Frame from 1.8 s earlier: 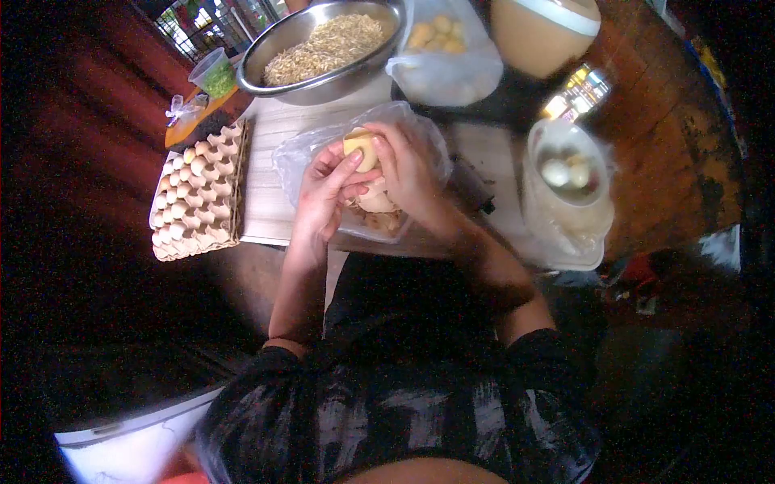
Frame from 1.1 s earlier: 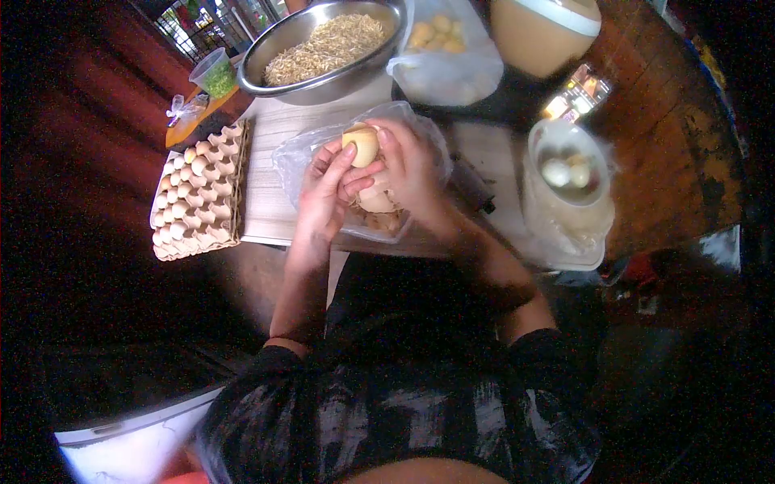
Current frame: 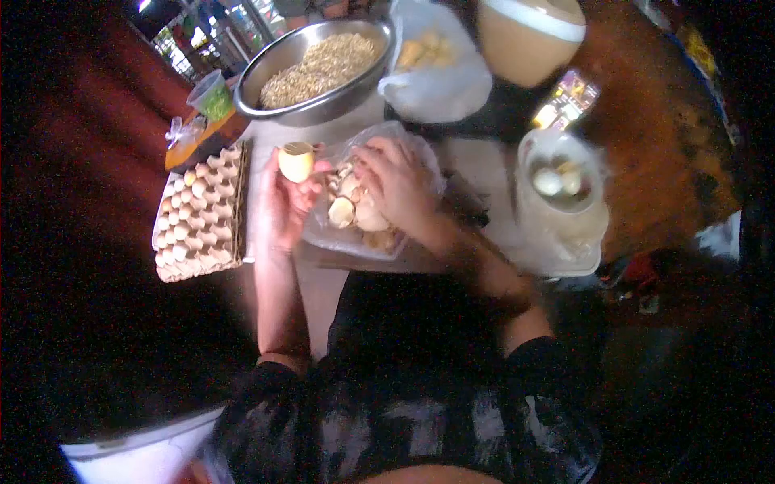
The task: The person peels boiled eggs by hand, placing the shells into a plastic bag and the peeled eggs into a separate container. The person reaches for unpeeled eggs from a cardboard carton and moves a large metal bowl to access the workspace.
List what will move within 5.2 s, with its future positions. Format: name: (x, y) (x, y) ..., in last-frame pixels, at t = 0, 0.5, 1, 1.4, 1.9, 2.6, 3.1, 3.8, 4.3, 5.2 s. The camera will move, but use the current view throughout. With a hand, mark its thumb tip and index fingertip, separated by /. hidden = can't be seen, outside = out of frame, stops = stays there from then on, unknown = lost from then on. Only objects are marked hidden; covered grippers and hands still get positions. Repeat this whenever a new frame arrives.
pale cream boiled egg: hidden hidden hidden hidden (214, 177) (345, 175) (350, 175) (341, 174) stops
left hand: (270, 148)/(306, 142) (424, 42)/(422, 20) (383, 22)/outside (202, 171)/(193, 172) (226, 180)/(200, 173) (334, 172)/(348, 162) (336, 167)/(353, 163) (328, 158)/(345, 159) (326, 161)/(347, 165) (343, 160)/(351, 160)
right hand: (360, 169)/(360, 149) (365, 176)/(364, 153) (357, 170)/(357, 150) (355, 168)/(354, 154) (364, 163)/(366, 152) (350, 194)/(340, 144) (349, 185)/(346, 144) (349, 184)/(343, 150) (342, 193)/(341, 147) (353, 175)/(344, 142)

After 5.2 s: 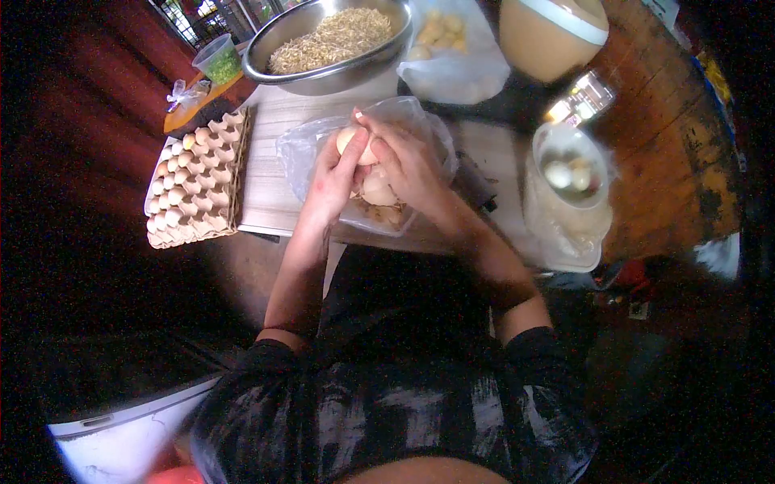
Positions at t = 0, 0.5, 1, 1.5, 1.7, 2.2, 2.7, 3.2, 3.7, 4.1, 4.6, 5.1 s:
left hand: (360, 127)/(366, 129) (356, 120)/(362, 134) (362, 125)/(369, 144) (359, 127)/(359, 131) (362, 132)/(358, 136) (352, 129)/(355, 129) (361, 129)/(362, 131) (361, 131)/(365, 114) (378, 150)/(366, 126) (365, 145)/(353, 125) (387, 150)/(354, 130) (378, 146)/(347, 124)
right hand: (369, 144)/(363, 108) (376, 143)/(372, 129) (382, 141)/(386, 137) (375, 141)/(373, 125) (377, 146)/(375, 133) (377, 138)/(379, 127) (386, 133)/(383, 123) (391, 124)/(387, 114) (393, 126)/(385, 119) (390, 123)/(385, 119) (391, 128)/(389, 121) (385, 128)/(384, 122)

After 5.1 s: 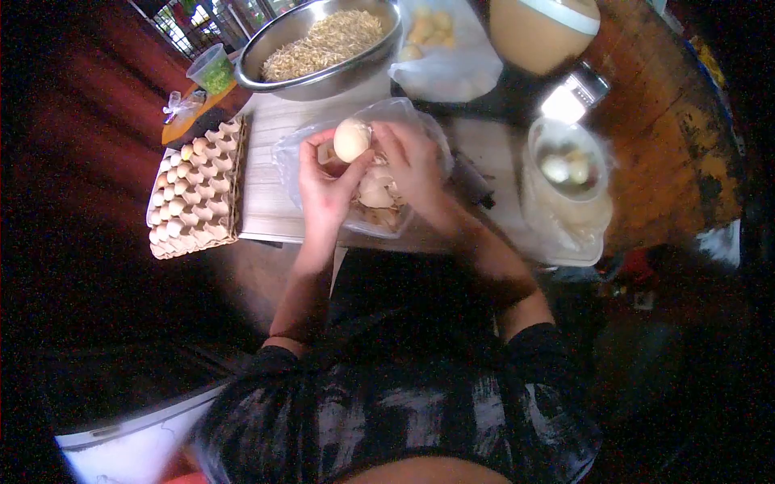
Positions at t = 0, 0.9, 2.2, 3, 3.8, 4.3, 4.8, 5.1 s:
pale cream boiled egg: (352, 139) (351, 136) (369, 141) (366, 139) (355, 146) (360, 153) (359, 155) (352, 146)
left hand: (371, 149)/(339, 129) (362, 146)/(334, 126) (374, 154)/(358, 133) (363, 148)/(354, 131) (326, 144)/(351, 139) (351, 150)/(360, 145) (348, 151)/(358, 145) (339, 143)/(349, 133)
right hand: (377, 131)/(376, 124) (385, 129)/(388, 124) (393, 125)/(388, 117) (389, 125)/(383, 119) (381, 129)/(376, 122) stops

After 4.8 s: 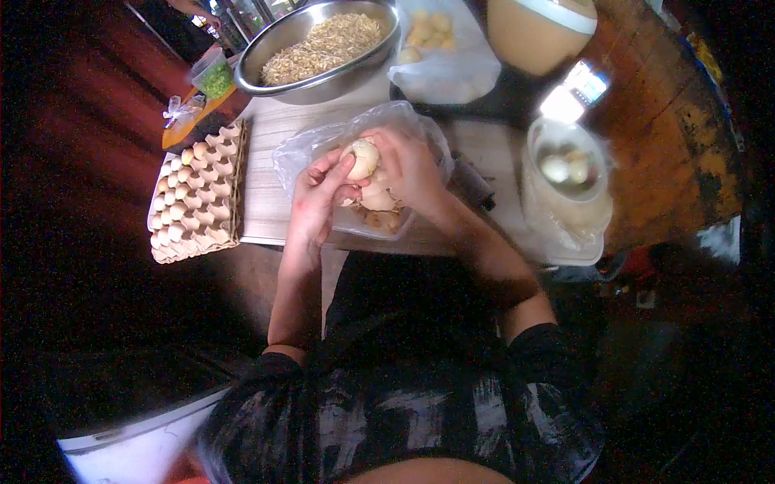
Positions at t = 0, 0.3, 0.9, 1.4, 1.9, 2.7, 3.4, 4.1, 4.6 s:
pale cream boiled egg: (360, 159) (353, 149) (368, 151) (362, 145) (367, 147) (368, 147) (361, 146) (361, 144) (368, 143)
left hand: (349, 155)/(358, 148) (340, 146)/(350, 137) (360, 152)/(368, 141) (361, 153)/(365, 136) (361, 154)/(364, 135) (368, 156)/(369, 143) (370, 155)/(360, 139) (360, 151)/(360, 137) (371, 151)/(364, 139)
right hand: (380, 137)/(368, 133) (380, 133)/(364, 127) (386, 133)/(380, 123) (378, 132)/(372, 127) (387, 130)/(384, 124) (387, 130)/(381, 125) (379, 133)/(375, 130) (390, 130)/(386, 127) (388, 128)/(383, 132)

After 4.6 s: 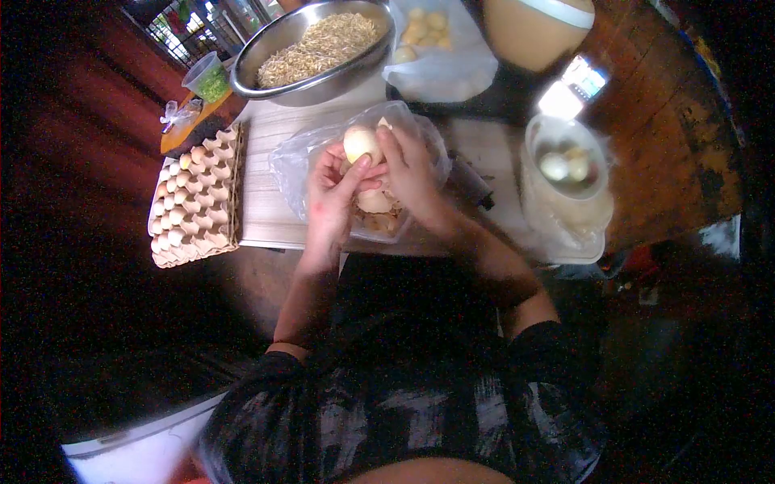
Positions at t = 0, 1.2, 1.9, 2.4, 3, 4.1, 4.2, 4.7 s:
pale cream boiled egg: (362, 145) (337, 153) (351, 159) (349, 159) (353, 167) (342, 151) (338, 152) (337, 156)
left hand: (365, 154)/(358, 141) (340, 162)/(335, 143) (364, 172)/(343, 149) (358, 175)/(343, 145) (361, 182)/(348, 151) (350, 162)/(341, 139) stops
right hand: (382, 129)/(378, 133) (374, 136)/(369, 124) (369, 145)/(367, 135) (369, 142)/(368, 131) (370, 151)/(367, 142) (365, 144)/(365, 136) (365, 145)/(366, 136) (358, 149)/(356, 132)

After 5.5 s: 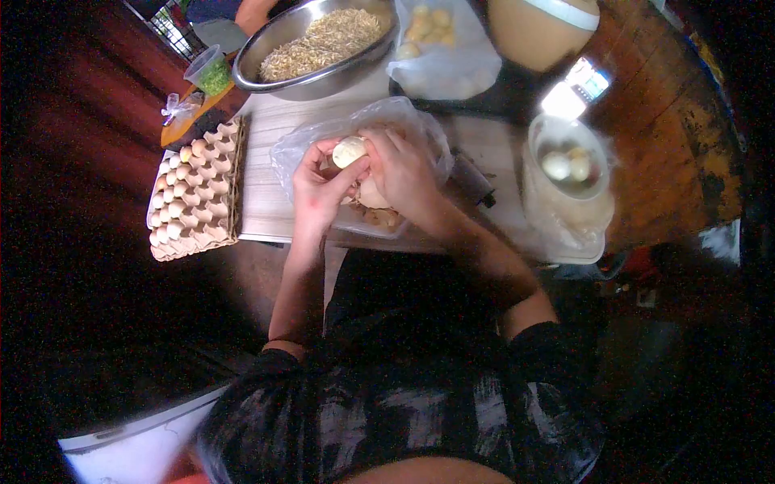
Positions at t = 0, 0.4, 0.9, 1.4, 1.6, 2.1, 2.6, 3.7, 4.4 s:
left hand: (364, 157)/(347, 140) (362, 164)/(348, 140) (339, 154)/(339, 129) (362, 152)/(352, 136) (364, 154)/(353, 139) (361, 152)/(354, 146) (348, 149)/(352, 141) (364, 154)/(354, 142) (344, 145)/(338, 131)
right hand: (370, 146)/(365, 132) (372, 143)/(374, 134) (373, 137)/(373, 128) (365, 145)/(362, 124) (367, 148)/(365, 129) (367, 147)/(367, 131) (382, 130)/(381, 125) (380, 135)/(379, 128) (369, 138)/(371, 128)

